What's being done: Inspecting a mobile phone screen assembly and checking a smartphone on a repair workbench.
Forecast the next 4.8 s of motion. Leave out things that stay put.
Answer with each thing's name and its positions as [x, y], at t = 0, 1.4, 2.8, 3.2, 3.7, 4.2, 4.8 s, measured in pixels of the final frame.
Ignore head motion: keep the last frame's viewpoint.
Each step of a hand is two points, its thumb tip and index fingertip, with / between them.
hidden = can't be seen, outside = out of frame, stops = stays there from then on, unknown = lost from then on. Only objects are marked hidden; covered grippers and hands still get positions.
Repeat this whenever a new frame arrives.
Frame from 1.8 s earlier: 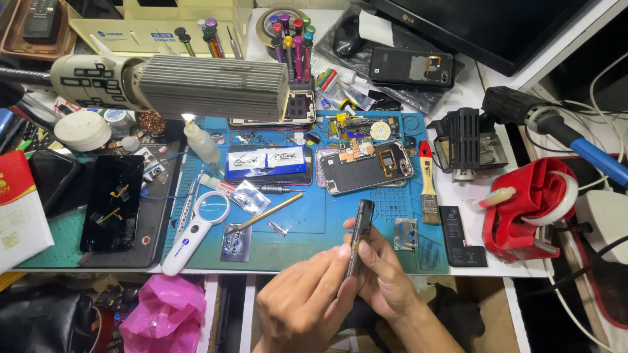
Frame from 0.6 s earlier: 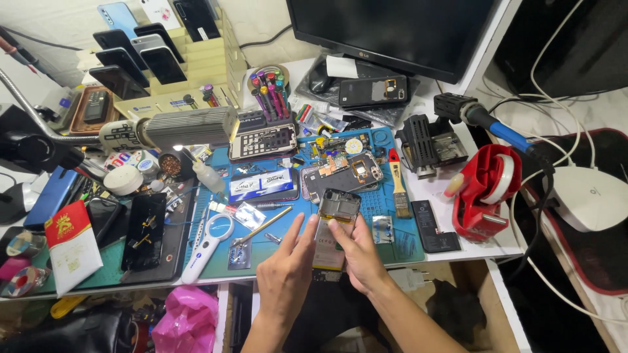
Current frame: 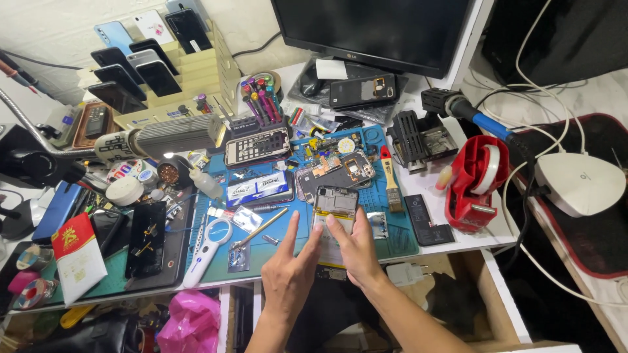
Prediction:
left hand: [314, 242]/[320, 226] [316, 225]/[312, 244] [321, 229]/[322, 226] [321, 228]/[322, 225] [321, 227]/[325, 223] [318, 230]/[324, 224] [316, 223]/[307, 228]

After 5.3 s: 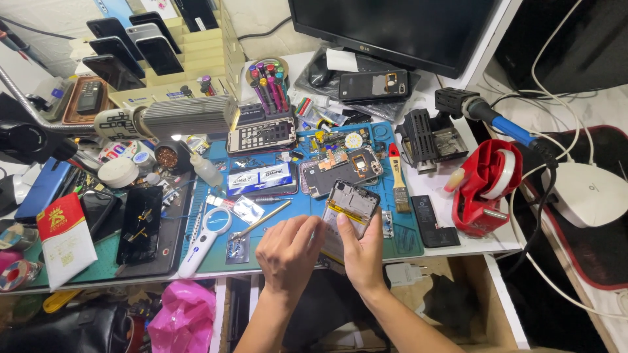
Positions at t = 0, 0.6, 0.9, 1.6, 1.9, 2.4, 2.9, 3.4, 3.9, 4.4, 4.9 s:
opened phone screen assembly with battery: [344, 222] [344, 223] [344, 223] [335, 231] [324, 231] [332, 227] [310, 214] [316, 243] [319, 227] stops
left hand: [320, 216]/[315, 227] [327, 222]/[316, 232] [324, 220]/[316, 228] [309, 240]/[308, 234] [298, 223]/[296, 230] [305, 212]/[302, 223] [281, 218]/[267, 200] [312, 218]/[304, 176] [328, 248]/[324, 240] [327, 248]/[326, 245] [325, 246]/[323, 251]
right hand: [343, 215]/[353, 199] [341, 216]/[352, 200] [341, 216]/[351, 201] [325, 227]/[334, 203] [320, 233]/[333, 207] [327, 227]/[342, 204] [377, 201]/[320, 197] [338, 218]/[293, 243] [342, 225]/[302, 214] [337, 231]/[306, 211] [331, 248]/[308, 213]

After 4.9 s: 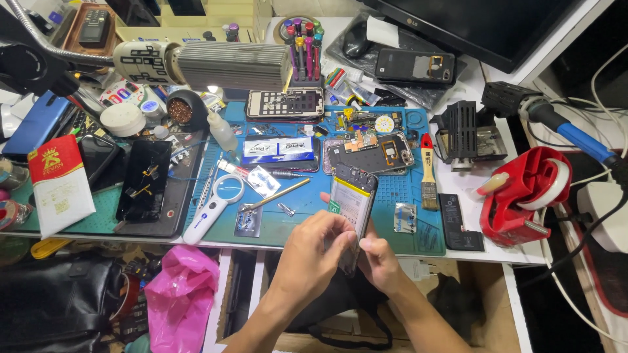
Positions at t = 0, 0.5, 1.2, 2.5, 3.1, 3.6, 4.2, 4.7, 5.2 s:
opened phone screen assembly with battery: [349, 214] [343, 215] [346, 216] [337, 222] [342, 224] [340, 228] [336, 229] [337, 245] [331, 264]
left hand: [352, 235]/[348, 239] [348, 238]/[340, 241] [352, 240]/[353, 234] [341, 239]/[329, 246] [340, 238]/[338, 236] [356, 239]/[310, 183] [352, 237]/[313, 188] [303, 224]/[275, 175] [318, 257]/[296, 193]
right hand: [361, 238]/[336, 196] [351, 243]/[325, 201] [351, 241]/[330, 197] [344, 246]/[317, 208] [354, 243]/[325, 204] [357, 249]/[336, 214] [353, 251]/[330, 216] [362, 255]/[314, 225] [358, 258]/[310, 220]

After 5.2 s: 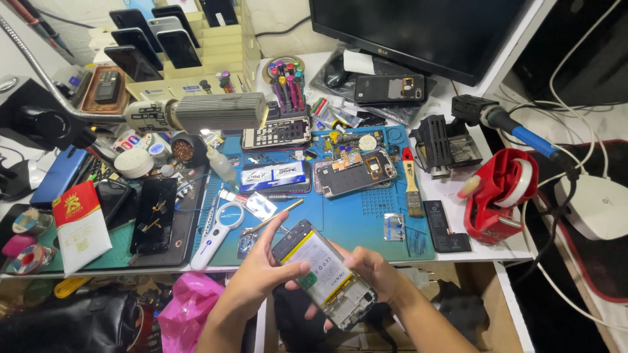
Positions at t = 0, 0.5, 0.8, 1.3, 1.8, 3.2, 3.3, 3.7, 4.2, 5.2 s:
opened phone screen assembly with battery: [323, 274] [355, 221] [407, 211] [388, 215] [389, 214] [386, 215] [382, 218] [362, 223] [349, 236] [342, 240]
phone motherboard with copper shielding: [346, 161] [346, 161] [346, 161] [346, 161] [351, 160] [353, 158] [354, 158] [338, 140] [311, 177] [326, 192]
left hand: [309, 267]/[288, 212] [344, 237]/[295, 214] [335, 182]/[330, 160] [337, 175]/[350, 119] [342, 174]/[367, 121] [330, 161]/[366, 125] [327, 157]/[366, 126] [318, 164]/[333, 107] [286, 188]/[303, 147] [305, 194]/[352, 179]
right hand: [346, 264]/[303, 235] [348, 225]/[333, 202] [401, 211]/[394, 191] [386, 213]/[382, 197] [385, 212]/[383, 196] [384, 213]/[376, 200] [379, 215]/[370, 200] [357, 221]/[352, 205] [343, 233]/[335, 212] [338, 232]/[337, 199]

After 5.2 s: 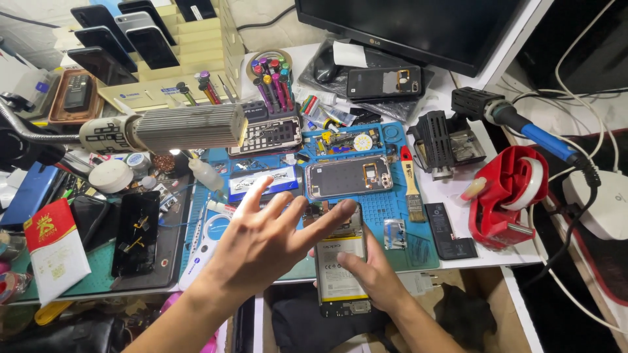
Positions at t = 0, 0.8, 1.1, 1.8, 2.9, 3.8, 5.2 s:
phone motherboard with copper shielding: [322, 213] [335, 216] [337, 215] [342, 218] [337, 221] [336, 225] [333, 227]
left hand: [299, 216]/[351, 201] [308, 217]/[358, 214] [304, 219]/[363, 216] [297, 221]/[347, 183] [304, 232]/[317, 207] [306, 233]/[327, 209] [292, 235]/[329, 213]
right hand: [337, 252]/[335, 212] [337, 254]/[335, 211] [337, 254]/[346, 213] [340, 254]/[330, 226] [330, 258]/[353, 200] [328, 264]/[352, 222] [330, 265]/[356, 235]

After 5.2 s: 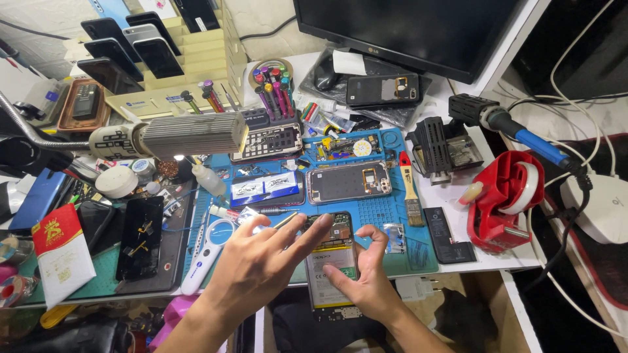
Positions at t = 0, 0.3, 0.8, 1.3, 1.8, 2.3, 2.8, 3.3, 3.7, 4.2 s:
opened phone screen assembly with battery: [333, 266] [333, 267] [333, 268] [332, 268] [330, 266] [334, 275] [333, 278] [333, 282] [333, 280] [324, 279]
phone motherboard with copper shielding: [332, 230] [332, 230] [330, 230] [326, 229] [326, 228] [334, 242] [332, 245] [333, 246] [331, 246] [317, 242]
left hand: [291, 238]/[327, 216] [287, 237]/[325, 219] [286, 243]/[332, 228] [266, 234]/[227, 192] [320, 263]/[323, 235] [325, 273]/[326, 243] [309, 251]/[319, 238] [310, 255]/[319, 239] [313, 258]/[319, 239] [297, 254]/[302, 238]
right hand: [329, 268]/[355, 239] [329, 270]/[355, 239] [328, 270]/[353, 240] [331, 269]/[356, 237] [335, 263]/[362, 209] [337, 245]/[335, 234] [335, 250]/[329, 236] [335, 249]/[328, 235] [334, 250]/[327, 240] [331, 257]/[325, 228]

